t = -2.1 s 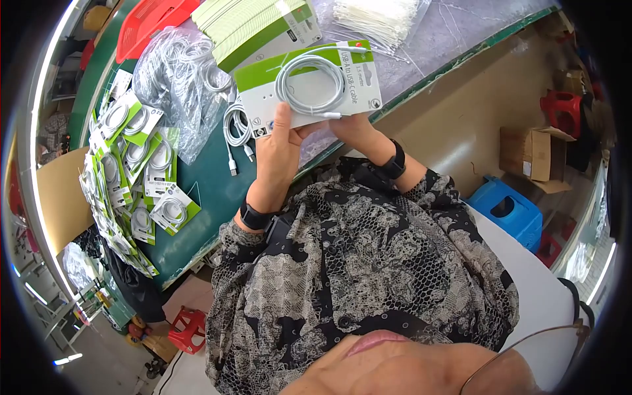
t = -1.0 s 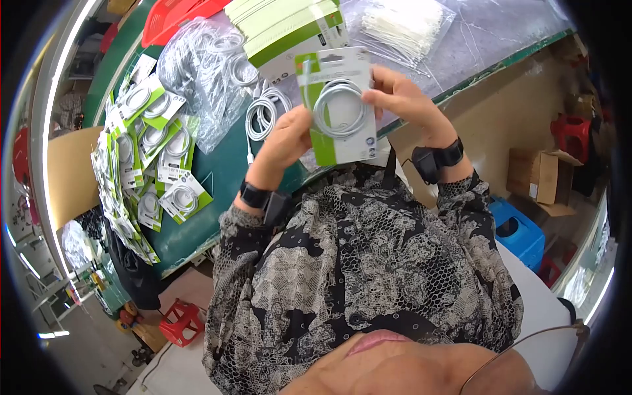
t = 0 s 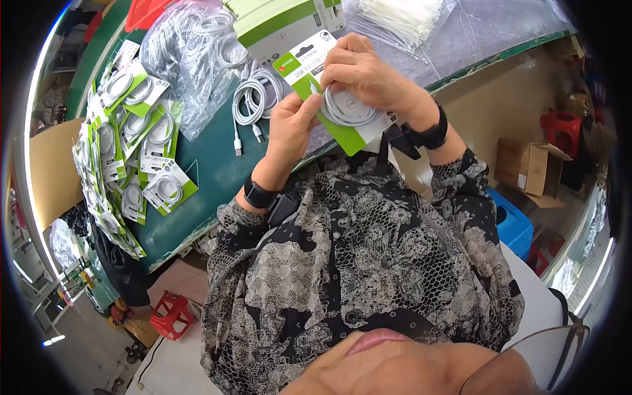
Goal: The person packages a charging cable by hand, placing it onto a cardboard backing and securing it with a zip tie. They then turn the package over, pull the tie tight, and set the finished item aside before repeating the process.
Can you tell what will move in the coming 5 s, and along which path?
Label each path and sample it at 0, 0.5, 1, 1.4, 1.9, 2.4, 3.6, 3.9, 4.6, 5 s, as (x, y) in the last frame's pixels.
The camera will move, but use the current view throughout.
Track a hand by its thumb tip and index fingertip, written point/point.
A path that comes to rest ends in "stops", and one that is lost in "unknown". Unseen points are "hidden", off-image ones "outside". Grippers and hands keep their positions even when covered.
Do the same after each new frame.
green and white cardboard backing card: (334, 92) (313, 70) (304, 72) (305, 84) (298, 80) (299, 77) (301, 30) (305, 32) (303, 41) (304, 32)
coiled white USB cable: (349, 101) (331, 74) (321, 70) (313, 78) (314, 77) (310, 72) (292, 30) (295, 31) (311, 34) (318, 26)
white zip tie: hidden hidden hidden hidden hidden (373, 36) (314, 67) (310, 67) (316, 60) (319, 57)
left hand: (313, 96)/(322, 87) (303, 81)/(308, 74) (300, 87)/(299, 70) (298, 91)/(294, 74) (287, 89)/(285, 73) (278, 87)/(274, 73) (267, 54)/(288, 52) (268, 55)/(294, 49) (283, 54)/(290, 46) (291, 56)/(302, 45)
right hand: (334, 85)/(326, 80) (332, 95)/(321, 81) (330, 91)/(324, 58) (326, 97)/(318, 73) (325, 90)/(323, 81) (381, 39)/(386, 38) (342, 70)/(341, 64) (335, 69)/(334, 62) (359, 49)/(354, 37) (331, 65)/(322, 59)

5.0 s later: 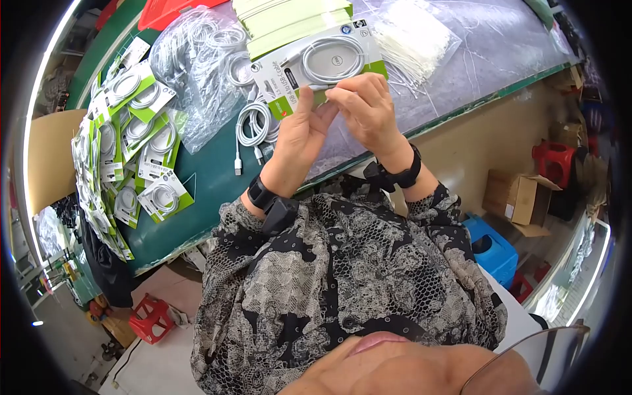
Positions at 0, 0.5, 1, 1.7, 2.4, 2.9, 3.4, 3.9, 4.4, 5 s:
green and white cardboard backing card: (318, 65) (317, 63) (321, 71) (367, 148) (376, 158) (376, 152) (333, 76) (328, 89) (376, 139) (369, 137)
coiled white USB cable: (331, 60) (349, 64) (345, 77) hidden hidden hidden (359, 82) (364, 88) hidden hidden
white zip tie: (329, 93) (342, 105) (340, 103) (346, 113) (353, 120) (362, 119) (373, 118) (357, 107) hidden hidden
white zip tie: hidden hidden hidden (422, 121) (428, 139) (422, 127) (342, 60) (341, 56) (416, 116) (410, 112)
left hand: (303, 88)/(313, 76) (307, 95)/(301, 67) (315, 103)/(309, 78) (350, 150)/(354, 126) (365, 163)/(371, 143) (362, 154)/(370, 130) (320, 105)/(318, 82) (318, 110)/(307, 93) (356, 143)/(362, 123) (351, 141)/(358, 123)
right hand: (339, 102)/(333, 96) (354, 113)/(348, 114) (347, 108)/(348, 110) (341, 130)/(335, 108) (324, 125)/(304, 108) (355, 110)/(329, 104) (382, 122)/(387, 114) (371, 106)/(371, 99) (366, 126)/(378, 104) (371, 132)/(374, 107)

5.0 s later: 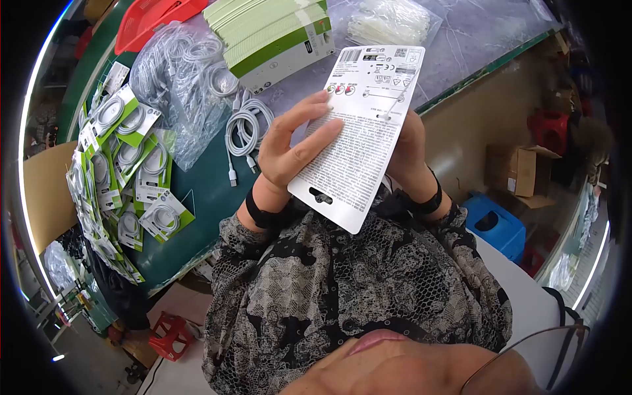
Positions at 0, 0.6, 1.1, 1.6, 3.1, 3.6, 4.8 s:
green and white cardboard backing card: (357, 133) (360, 134) (365, 137) (357, 130) (359, 140) (369, 144) (321, 88)
white zip tie: (397, 102) (399, 104) (404, 109) hidden (397, 108) (404, 116) hidden
left hand: (339, 140)/(343, 121) (343, 143)/(344, 123) (348, 146)/(351, 124) (346, 139)/(341, 118) (341, 146)/(342, 129) (350, 152)/(355, 137) (297, 113)/(314, 103)
right hand: (359, 127)/(358, 101) (357, 131)/(359, 103) (354, 130)/(358, 105) (354, 124)/(355, 98) (351, 135)/(356, 109) (348, 142)/(355, 114) (339, 111)/(335, 105)

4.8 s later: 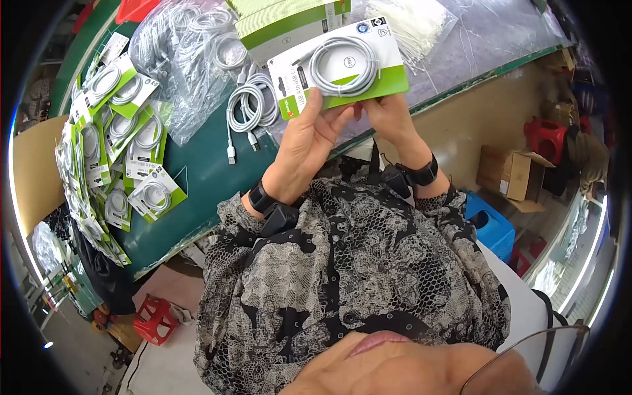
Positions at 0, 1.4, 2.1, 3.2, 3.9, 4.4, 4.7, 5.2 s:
green and white cardboard backing card: (338, 67) (342, 77) (321, 78) (329, 96) (314, 65) (318, 80) (321, 82) (322, 83)
coiled white USB cable: (343, 66) (352, 78) (352, 77) (349, 113) (334, 81) (326, 90) (321, 94) (323, 97)
left hand: (311, 89)/(329, 82) (314, 84)/(321, 83) (316, 99)/(316, 88) (312, 93)/(321, 90) (296, 93)/(298, 83) (332, 108)/(317, 85) (333, 112)/(316, 87) (330, 113)/(314, 91)
right hand: (354, 93)/(350, 86) (360, 97)/(352, 77) (363, 77)/(374, 42) (336, 103)/(329, 97) (341, 77)/(350, 49) (327, 96)/(320, 84) (327, 98)/(316, 90) (326, 99)/(314, 89)

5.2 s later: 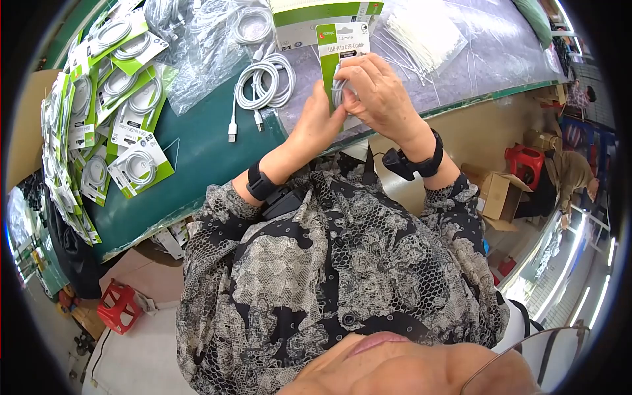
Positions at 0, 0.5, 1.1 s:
green and white cardboard backing card: (348, 73) (352, 71) (362, 88)
coiled white USB cable: (346, 87) (351, 89) (361, 115)
white zip tie: hidden (310, 69) (327, 80)
left hand: (347, 104)/(335, 80) (343, 101)/(333, 86) (353, 117)/(341, 105)
right hand: (350, 88)/(344, 76) (354, 82)/(351, 68) (372, 94)/(368, 86)

